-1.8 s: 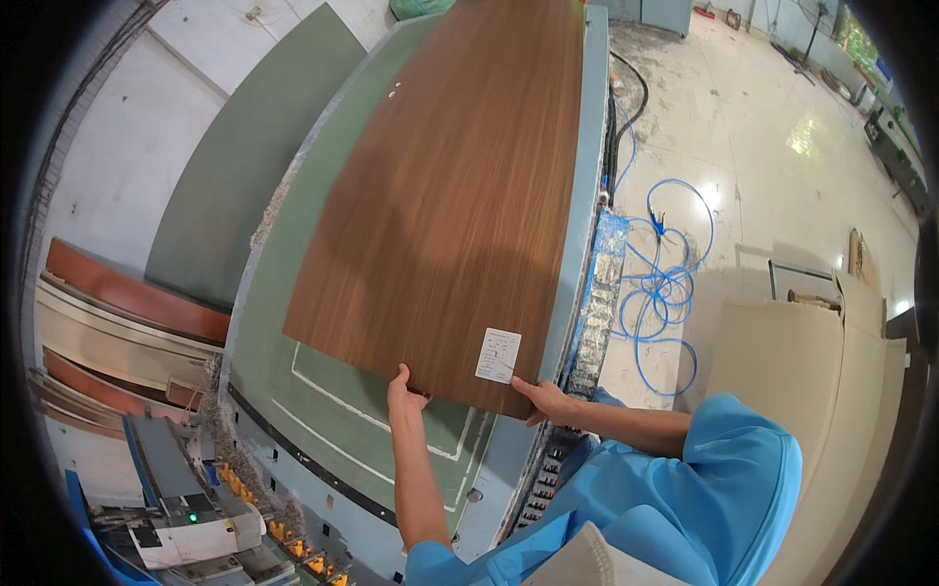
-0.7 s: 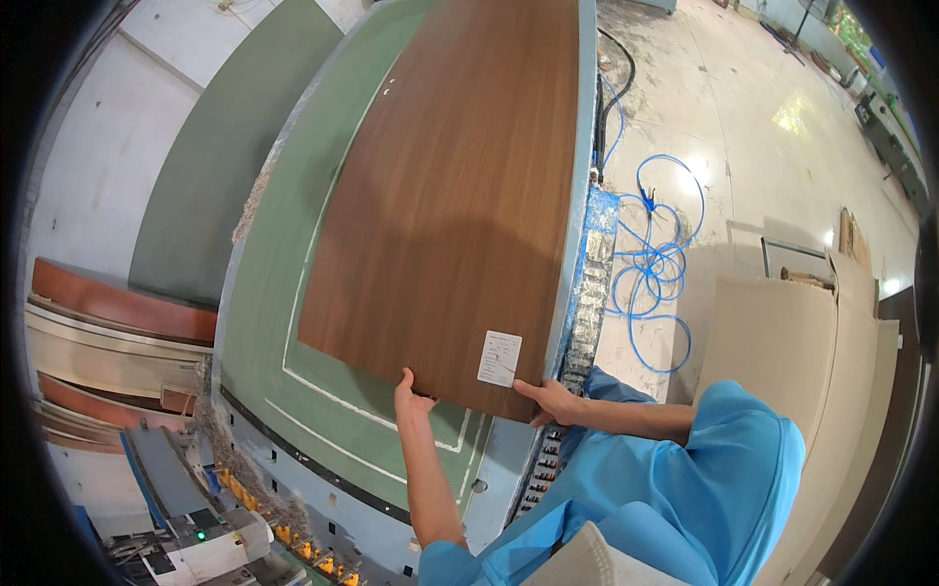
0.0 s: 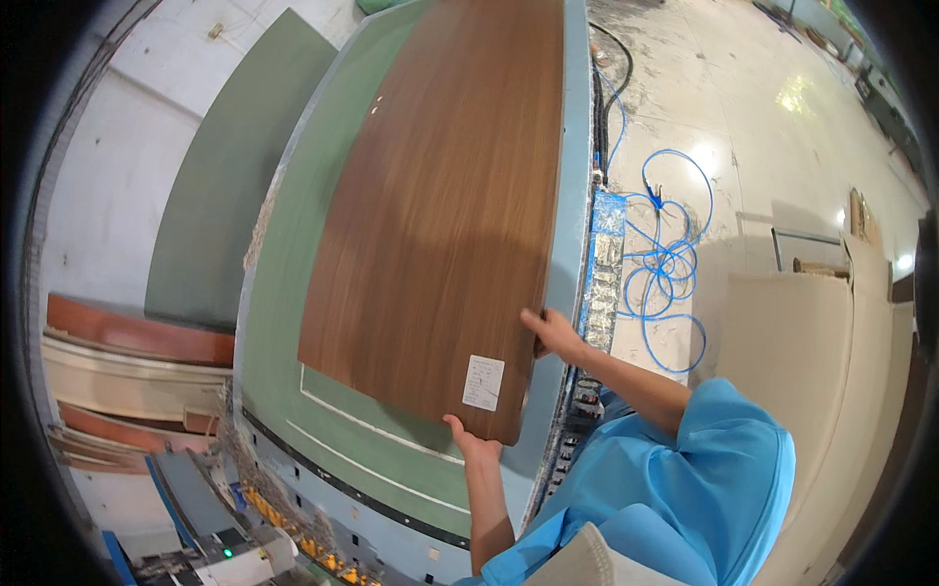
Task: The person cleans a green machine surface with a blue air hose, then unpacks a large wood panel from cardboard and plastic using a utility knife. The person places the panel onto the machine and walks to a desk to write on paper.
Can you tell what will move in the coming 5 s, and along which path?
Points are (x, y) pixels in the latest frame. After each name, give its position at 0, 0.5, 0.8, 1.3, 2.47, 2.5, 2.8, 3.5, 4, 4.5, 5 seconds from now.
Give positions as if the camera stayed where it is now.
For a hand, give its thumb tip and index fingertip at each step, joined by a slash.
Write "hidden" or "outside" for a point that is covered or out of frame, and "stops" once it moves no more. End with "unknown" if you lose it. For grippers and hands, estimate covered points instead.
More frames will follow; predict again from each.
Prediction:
large brown wood panel: (445, 208) (435, 208) (439, 209) (434, 197) (440, 235) (440, 238) (437, 246) (487, 300) (498, 303) (463, 197) (464, 173)
left hand: (441, 415)/(468, 398) (412, 421)/(439, 407) (415, 416)/(440, 402) (414, 401)/(437, 395) (435, 405)/(462, 393) (434, 408)/(460, 397) (408, 408)/(400, 413) (313, 318)/(295, 324) (295, 313)/(296, 321) (320, 341)/(305, 352) (386, 411)/(373, 409)
right hand: (525, 317)/(536, 324) (496, 325)/(513, 334) (492, 321)/(513, 331) (488, 296)/(509, 306) (498, 351)/(511, 351) (497, 352)/(509, 353) (516, 305)/(527, 313) (602, 227)/(611, 233) (609, 224)/(626, 235) (594, 229)/(605, 230) (541, 81)/(560, 72)

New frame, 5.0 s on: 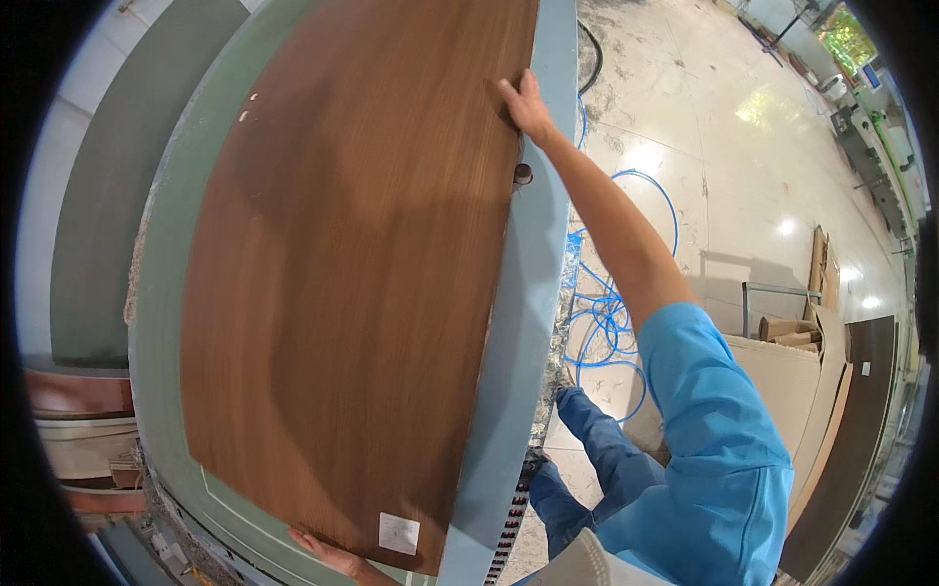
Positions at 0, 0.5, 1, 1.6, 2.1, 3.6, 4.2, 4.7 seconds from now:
large brown wood panel: (359, 234) (368, 230) (367, 258) (266, 126) stops
left hand: (301, 542)/(287, 531) (300, 545)/(286, 533) (302, 552)/(289, 534) (394, 538)/(377, 548) (464, 417)/(445, 407) (504, 205)/(511, 224) (579, 391)/(583, 379) (618, 570)/(625, 568)
right hand: (500, 84)/(529, 71) (514, 82)/(532, 76) (533, 76)/(519, 70) (602, 139)/(595, 136) (649, 139)/(646, 148) (272, 131)/(255, 117) (623, 168)/(618, 154) (598, 269)/(584, 269)

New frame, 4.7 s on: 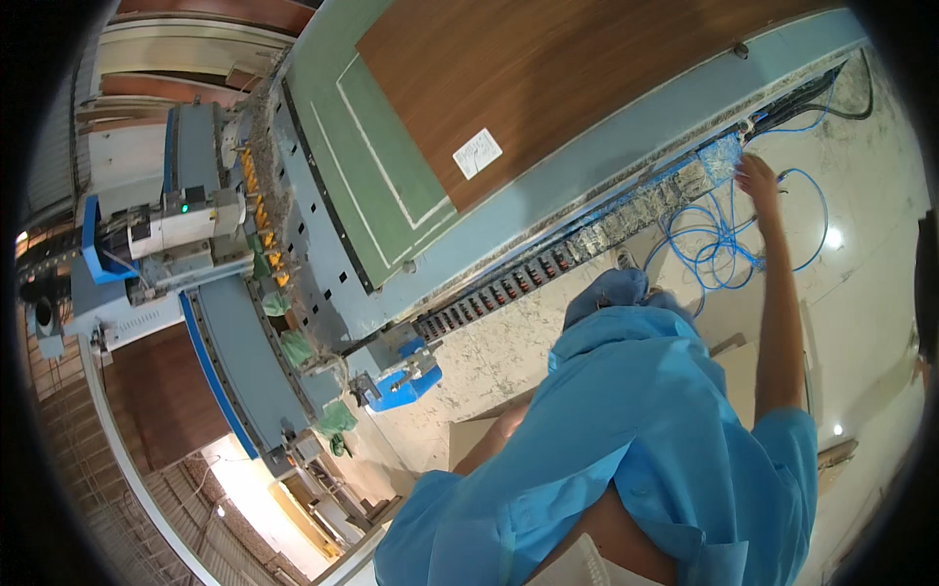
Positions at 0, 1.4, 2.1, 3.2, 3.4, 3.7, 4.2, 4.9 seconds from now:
left hand: (529, 401)/(531, 411) (577, 332)/(585, 322) (694, 258)/(676, 256) unknown
right hand: (748, 160)/(740, 155) (623, 417)/(621, 414) (793, 364)/(787, 360) (857, 361)/(855, 362) unknown

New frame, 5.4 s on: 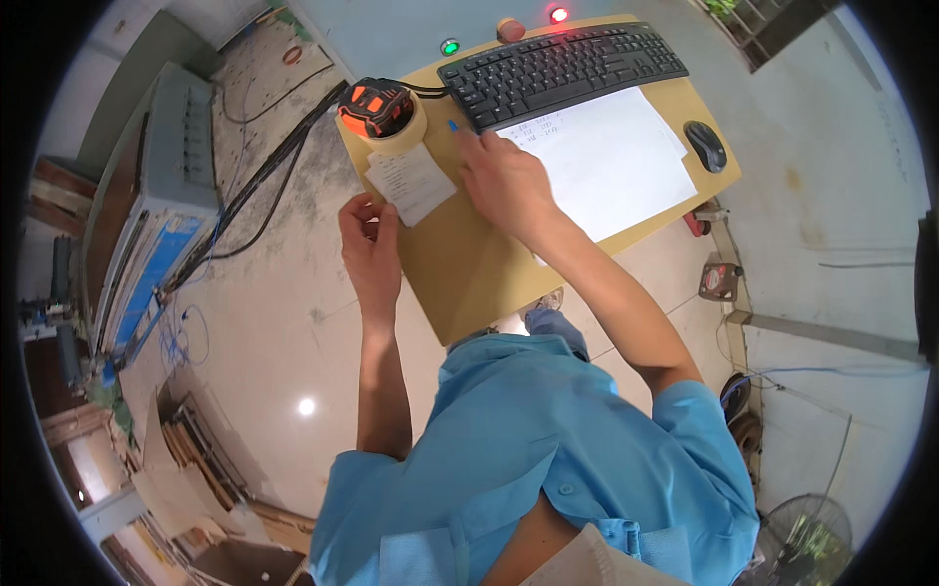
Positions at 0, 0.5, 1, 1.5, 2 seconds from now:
blue and white pen: (461, 138) (479, 222) (622, 109) (613, 117) (612, 109)
right hand: (471, 172)/(466, 136) (504, 211)/(485, 194) (583, 101)/(577, 102) (573, 119)/(570, 112) (570, 118)/(572, 117)

